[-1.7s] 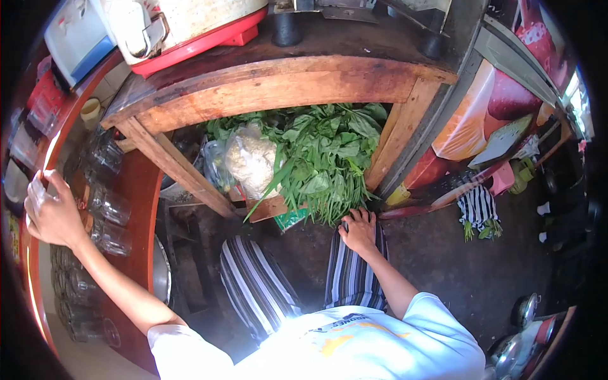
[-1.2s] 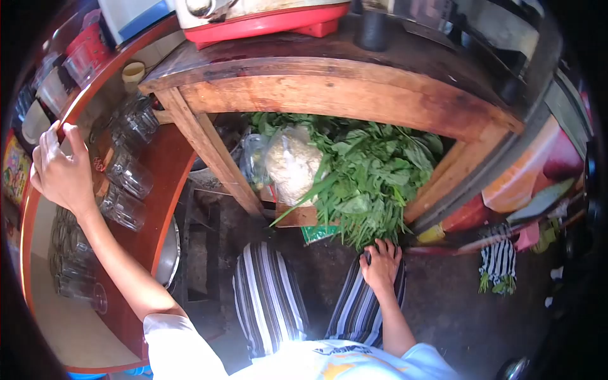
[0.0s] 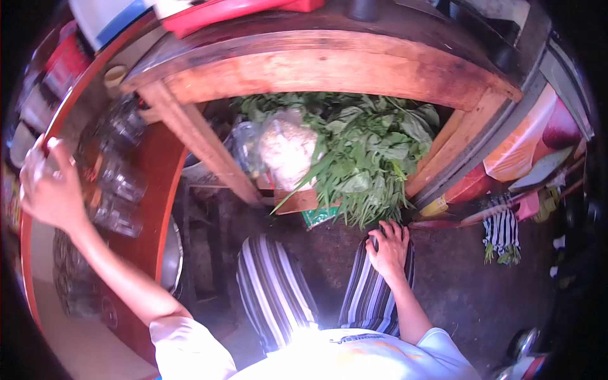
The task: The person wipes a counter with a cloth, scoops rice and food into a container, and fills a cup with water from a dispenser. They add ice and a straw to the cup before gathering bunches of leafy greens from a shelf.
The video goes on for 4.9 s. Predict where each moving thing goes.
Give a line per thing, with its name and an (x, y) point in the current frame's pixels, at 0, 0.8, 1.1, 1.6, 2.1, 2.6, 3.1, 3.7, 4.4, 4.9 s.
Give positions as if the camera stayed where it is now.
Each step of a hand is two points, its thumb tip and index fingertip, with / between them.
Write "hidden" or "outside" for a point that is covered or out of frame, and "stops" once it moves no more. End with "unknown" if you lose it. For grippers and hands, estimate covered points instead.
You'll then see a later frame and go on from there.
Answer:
left hand: (47, 140)/(39, 136) (44, 139)/(39, 139) (46, 139)/(39, 140) (50, 127)/(42, 145) (44, 136)/(39, 148) (40, 132)/(40, 148) (54, 125)/(47, 139) (48, 152)/(34, 144) (45, 150)/(34, 145) (48, 146)/(39, 143)
right hand: (370, 243)/(374, 234) (364, 235)/(367, 227) (368, 238)/(372, 231) (378, 246)/(383, 238) (388, 245)/(392, 240) (391, 244)/(395, 239) (390, 241)/(394, 236) (384, 236)/(386, 230) (379, 233)/(382, 227) (376, 233)/(379, 225)

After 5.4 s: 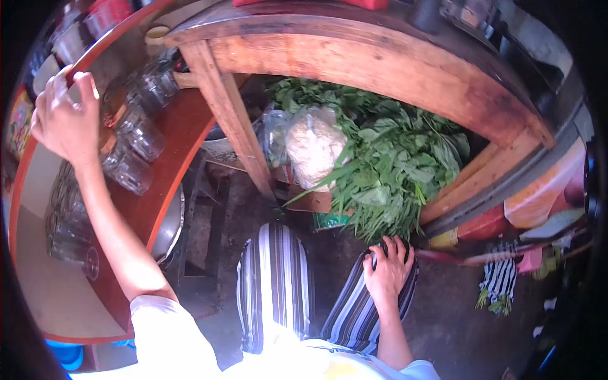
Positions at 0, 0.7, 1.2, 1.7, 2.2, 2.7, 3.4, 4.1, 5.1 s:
left hand: (73, 76)/(67, 69) (78, 72)/(66, 64) (73, 71)/(61, 72) (75, 75)/(64, 69) (74, 72)/(64, 74) (453, 272)/(442, 266) outside outside (65, 240)/(52, 245)
right hand: (370, 258)/(376, 251) outside outside (573, 161)/(574, 152) (529, 99)/(523, 87) (535, 101)/(527, 85) (539, 103)/(530, 89) (536, 107)/(528, 85) (534, 106)/(525, 85)

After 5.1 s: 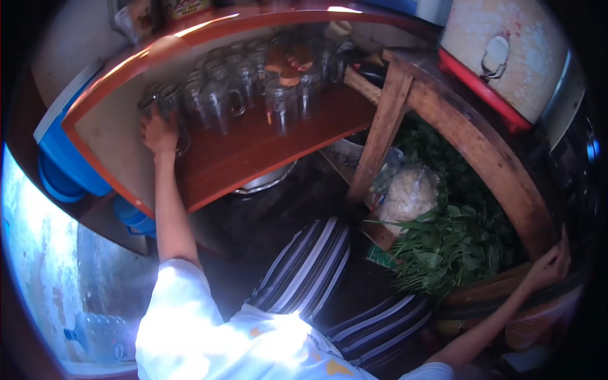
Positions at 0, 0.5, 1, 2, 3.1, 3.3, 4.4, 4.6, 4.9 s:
clear plastic cup: (175, 136) (190, 128) (356, 11) outside outside outside outside stops
left hand: (172, 111)/(153, 103) (191, 124)/(176, 100) outside outside outside outside outside outside outside
right hand: (564, 243)/(565, 228) (564, 243)/(566, 228) (384, 366)/(383, 365) outside outside stops

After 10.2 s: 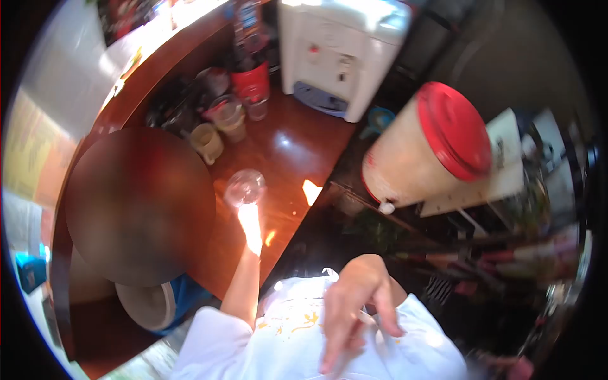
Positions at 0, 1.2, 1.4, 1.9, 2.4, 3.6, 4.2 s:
clear plastic cup: (245, 190) (226, 249) (218, 247) (213, 243) (198, 246) stops
left hand: (271, 187)/(245, 179) (297, 259)/(278, 242) (275, 259)/(255, 242) (250, 264)/(231, 244) (215, 258)/(194, 239) (200, 294)/(187, 280) (218, 324)/(217, 316)
right hand: (409, 339)/(355, 371) (326, 324)/(330, 322) (306, 329)/(307, 327) outside outside outside outside

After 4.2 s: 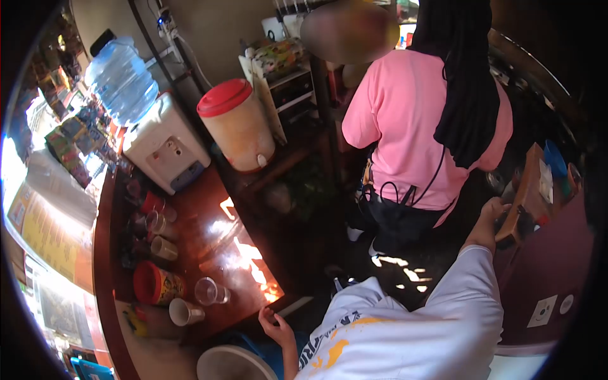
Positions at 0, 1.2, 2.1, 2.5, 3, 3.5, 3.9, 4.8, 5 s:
clear plastic ice scoop: hidden hidden hidden (241, 379) outside outside (226, 371) (187, 288) (180, 289)
left hand: (276, 316)/(265, 308) (296, 346)/(294, 342) outside outside outside outside outside (179, 300)/(185, 287) (181, 312)/(183, 300)
right hand: (504, 200)/(513, 204) (344, 275)/(345, 277) (240, 378)/(235, 374) (235, 372)/(235, 369) outside outside (227, 358)/(230, 356) (194, 285)/(193, 278) (182, 286)/(183, 279)

